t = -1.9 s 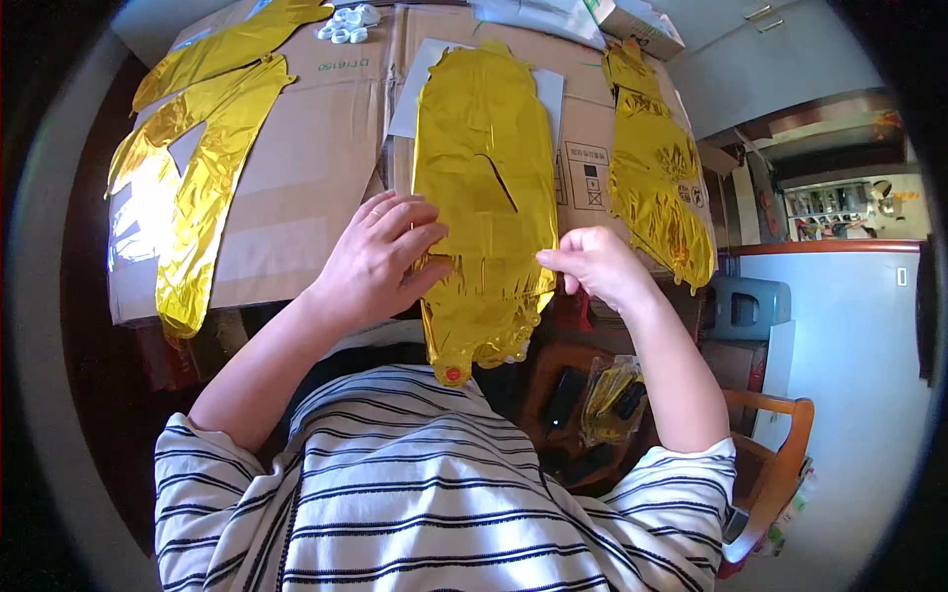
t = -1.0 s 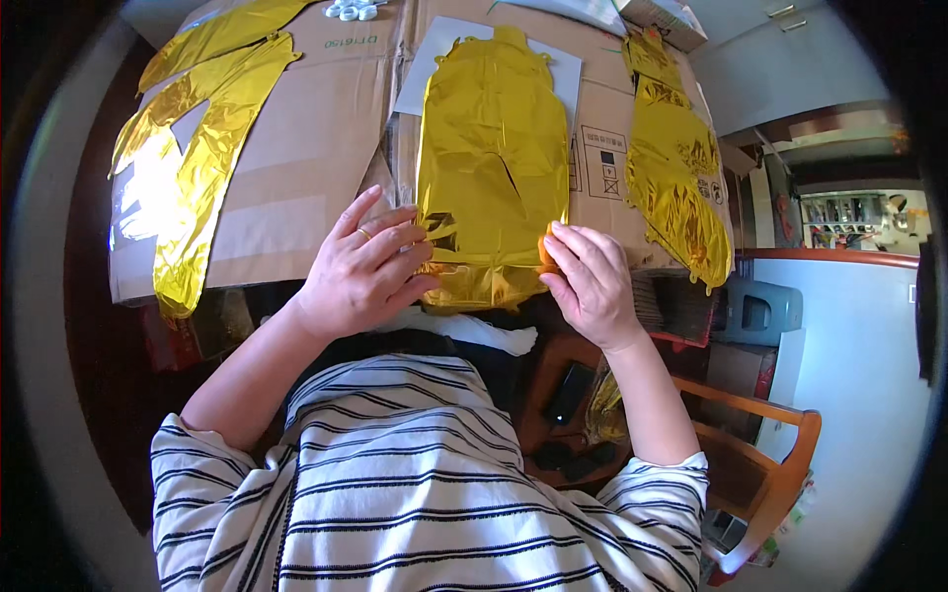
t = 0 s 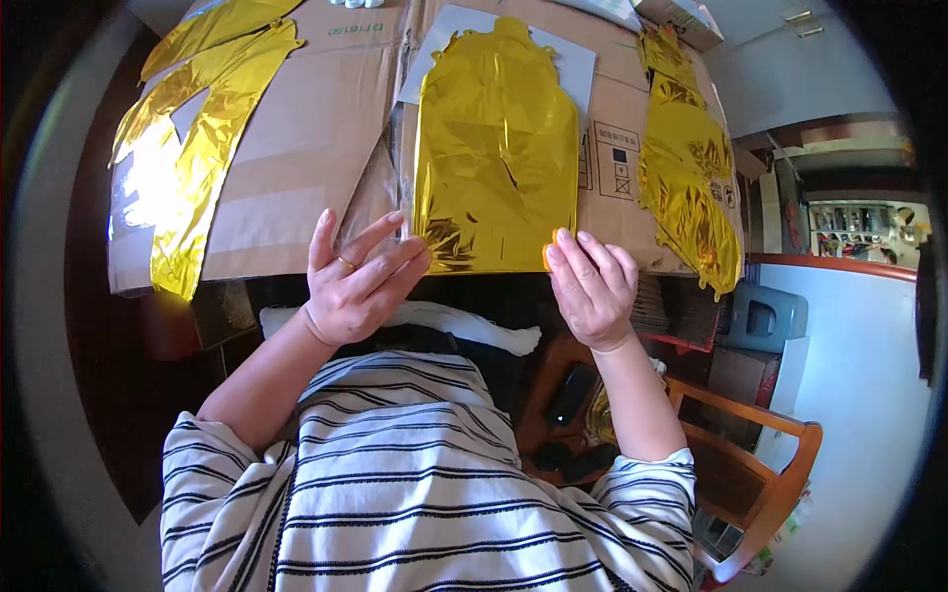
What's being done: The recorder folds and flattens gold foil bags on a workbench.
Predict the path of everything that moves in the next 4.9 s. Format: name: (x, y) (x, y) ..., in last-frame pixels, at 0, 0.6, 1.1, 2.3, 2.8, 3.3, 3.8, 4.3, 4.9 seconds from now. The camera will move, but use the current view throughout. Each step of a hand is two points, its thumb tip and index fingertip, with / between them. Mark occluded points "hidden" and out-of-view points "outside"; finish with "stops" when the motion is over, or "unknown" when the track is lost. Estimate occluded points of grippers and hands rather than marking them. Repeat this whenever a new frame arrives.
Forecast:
gold foil balloon with red valve: (496, 163) (495, 175) (562, 42) (511, 148) (509, 145) (506, 143) (510, 146) (504, 137) (512, 145)
left hand: (408, 265)/(420, 259) (410, 273)/(416, 275) outside (493, 230)/(504, 152) (494, 229)/(506, 147) (479, 222)/(483, 140) (474, 216)/(484, 137) (541, 214)/(579, 172) (505, 194)/(535, 132)
right hand: (554, 263)/(555, 246) (556, 280)/(556, 266) (702, 98)/(699, 77) (617, 266)/(621, 246) (534, 245)/(549, 194) (528, 250)/(544, 194) (470, 308)/(477, 233) stops

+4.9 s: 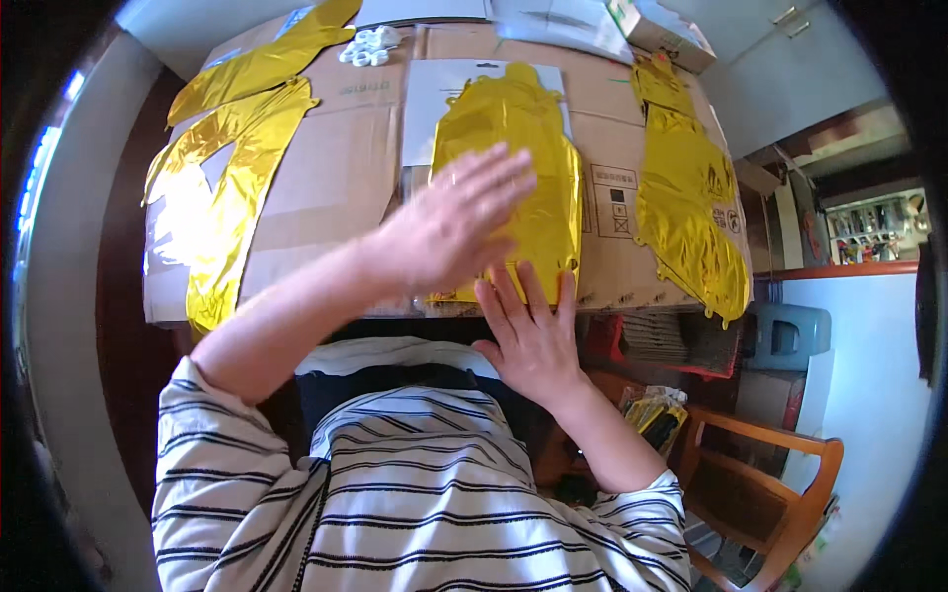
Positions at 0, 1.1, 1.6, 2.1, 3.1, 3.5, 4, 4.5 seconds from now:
white card in clear plastic sleeve: (484, 112) (484, 112) (484, 112) (493, 107) (593, 103) (656, 134) (685, 252) (662, 275)
left hand: (506, 243)/(529, 182) (512, 265)/(512, 194) (506, 266)/(508, 202) (514, 274)/(519, 207) (508, 271)/(510, 206) stops
right hand: (482, 348)/(480, 283) (486, 342)/(485, 282) (619, 190)/(623, 190) (565, 87)/(577, 92) (654, 91)/(654, 85) (712, 112)/(709, 105) (749, 225)/(746, 213) (732, 238)/(726, 225)

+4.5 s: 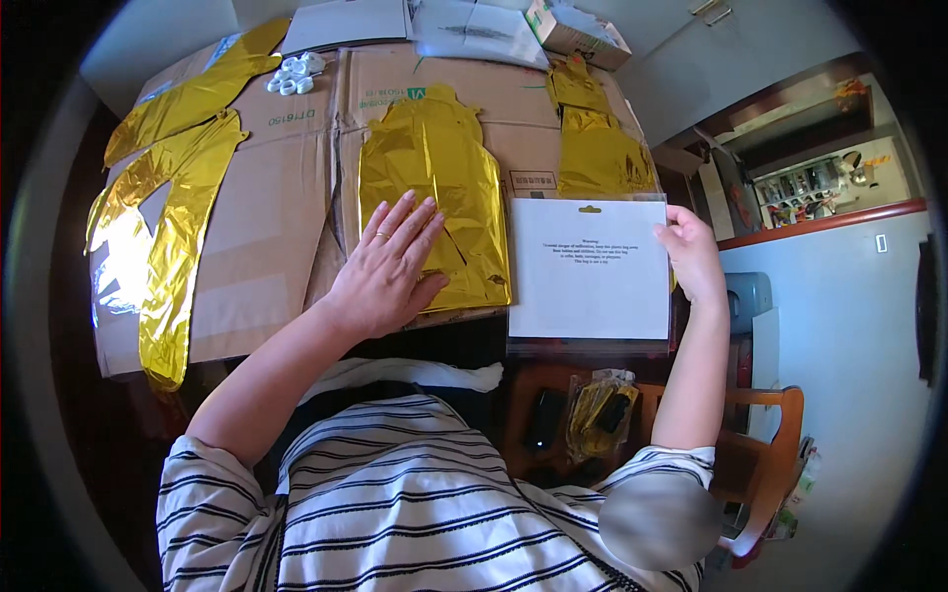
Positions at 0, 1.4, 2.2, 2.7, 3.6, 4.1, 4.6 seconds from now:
white card in clear plastic sleeve: (588, 269) (551, 291) (554, 269) (562, 283) (598, 285) (540, 290) (454, 277)
right hand: (655, 225)/(649, 214) (593, 348)/(589, 331) (607, 350)/(601, 321) (579, 336)/(577, 325) (600, 344)/(605, 342) (555, 348)/(560, 345) (467, 339)/(470, 332)

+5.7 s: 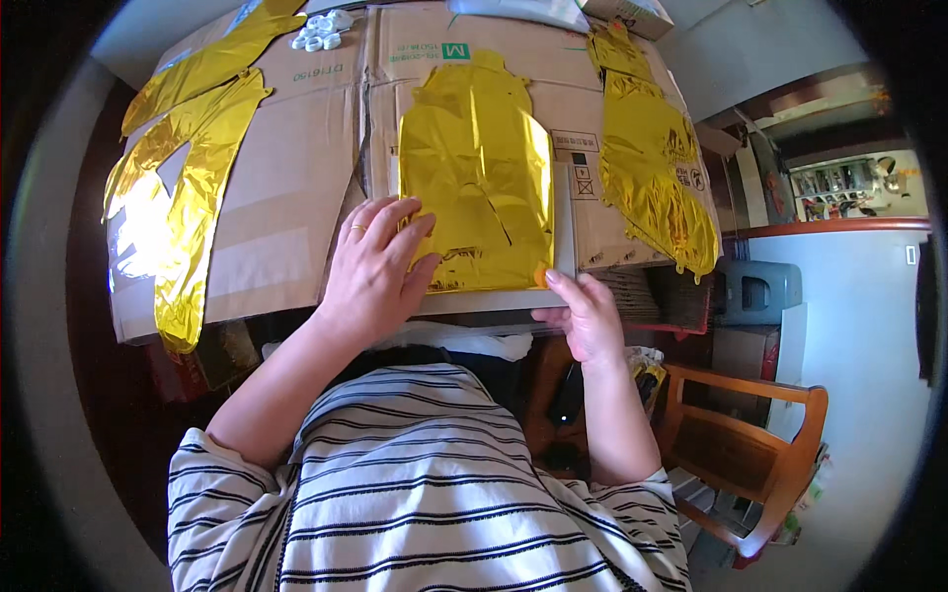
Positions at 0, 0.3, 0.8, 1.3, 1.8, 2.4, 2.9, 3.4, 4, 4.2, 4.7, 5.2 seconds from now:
gold foil balloon with red valve: (476, 184) (485, 194) (459, 257) (411, 316) (404, 337) (404, 345) (399, 350) (397, 361) (397, 406) (398, 401) (440, 267) (455, 200)
white card in clear plastic sleeve: (489, 237) (492, 245) (467, 308) (416, 375) (405, 394) (404, 401) (399, 404) (396, 408) (396, 413) (397, 410) (439, 296) (455, 219)
left hand: (425, 258)/(428, 218) (434, 267)/(434, 221) (363, 309)/(393, 314) (355, 326)/(375, 327) (338, 330)/(350, 331) (339, 344)/(317, 290) (330, 346)/(327, 328) (330, 362)/(333, 326) (328, 364)/(322, 358) (331, 352)/(328, 360) (364, 200)/(356, 215) (382, 145)/(373, 161)
right hand: (554, 271)/(543, 272) (558, 281)/(551, 278) (540, 349)/(534, 342) (514, 369)/(486, 339) (474, 333)/(483, 332) (477, 346)/(479, 338) (471, 362)/(486, 292) (471, 368)/(469, 333) (472, 366)/(472, 355) (472, 358)/(472, 352) (525, 202)/(525, 211) (533, 152)/(523, 147)

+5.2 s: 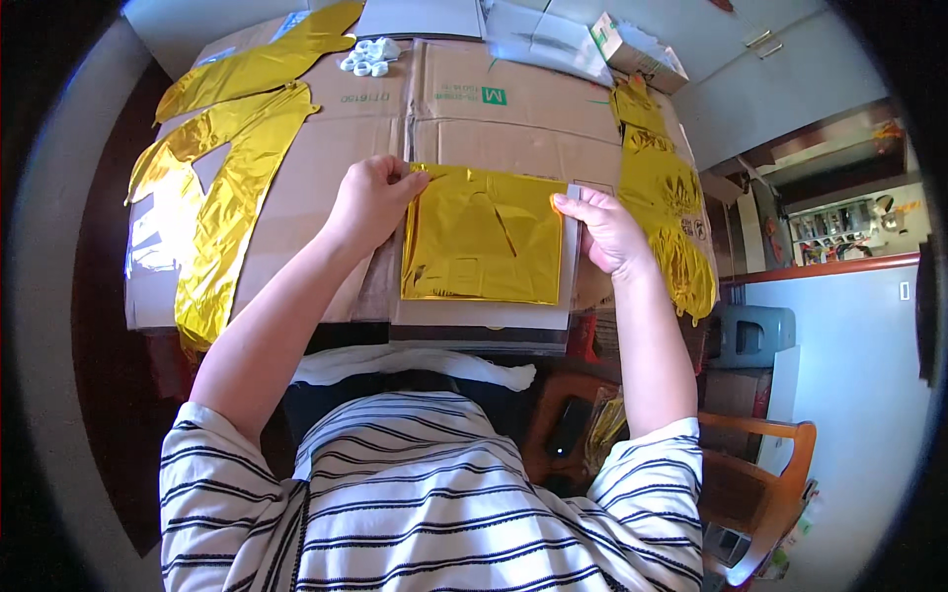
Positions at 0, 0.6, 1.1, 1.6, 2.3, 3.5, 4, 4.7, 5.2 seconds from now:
white card in clear plastic sleeve: (486, 253) (489, 238) (487, 234) (497, 241) (497, 241) (497, 241) (497, 241) (505, 250) (514, 258)
left hand: (422, 176)/(410, 189) (430, 165)/(404, 164) (485, 239)/(465, 164) (489, 251)/(473, 168) (483, 258)/(467, 170) (541, 237)/(498, 163) (530, 234)/(497, 164) (530, 233)/(498, 162) unknown
right hand: (558, 197)/(548, 192) (549, 183)/(545, 187) (549, 188)/(569, 180) (502, 237)/(535, 182) (507, 241)/(548, 184) (517, 242)/(555, 179) (585, 291)/(598, 325) (573, 292)/(562, 312) (588, 299)/(575, 309)

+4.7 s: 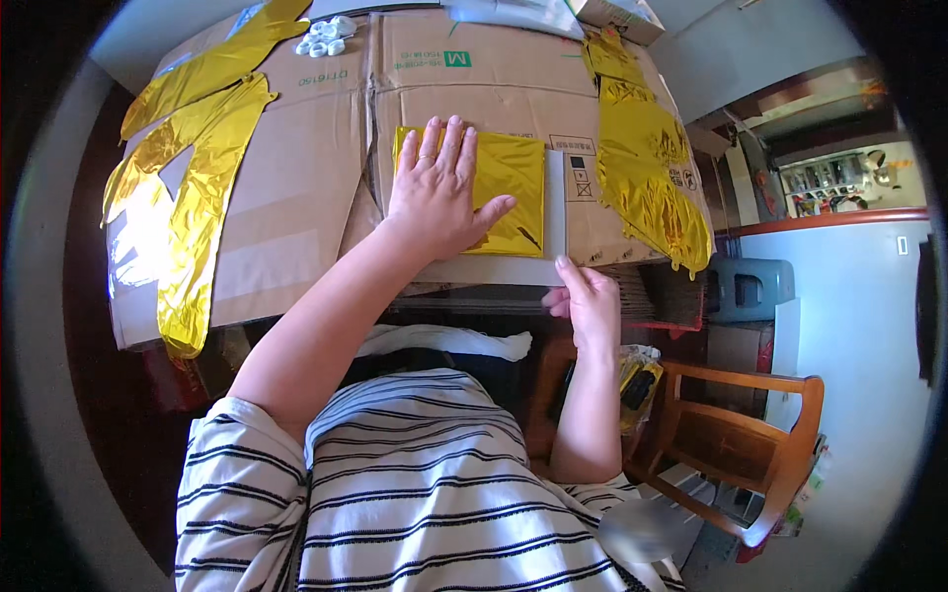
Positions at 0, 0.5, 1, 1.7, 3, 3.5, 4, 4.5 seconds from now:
white card in clear plastic sleeve: (481, 216) (491, 223) (531, 238) (587, 87) (545, 81) stops
right hand: (560, 254)/(550, 276) (576, 260)/(564, 271) (610, 271)/(604, 270) (652, 135)/(648, 131) (496, 205)/(520, 148) (535, 222)/(547, 188) (508, 278)/(500, 262) (503, 286)/(504, 273)

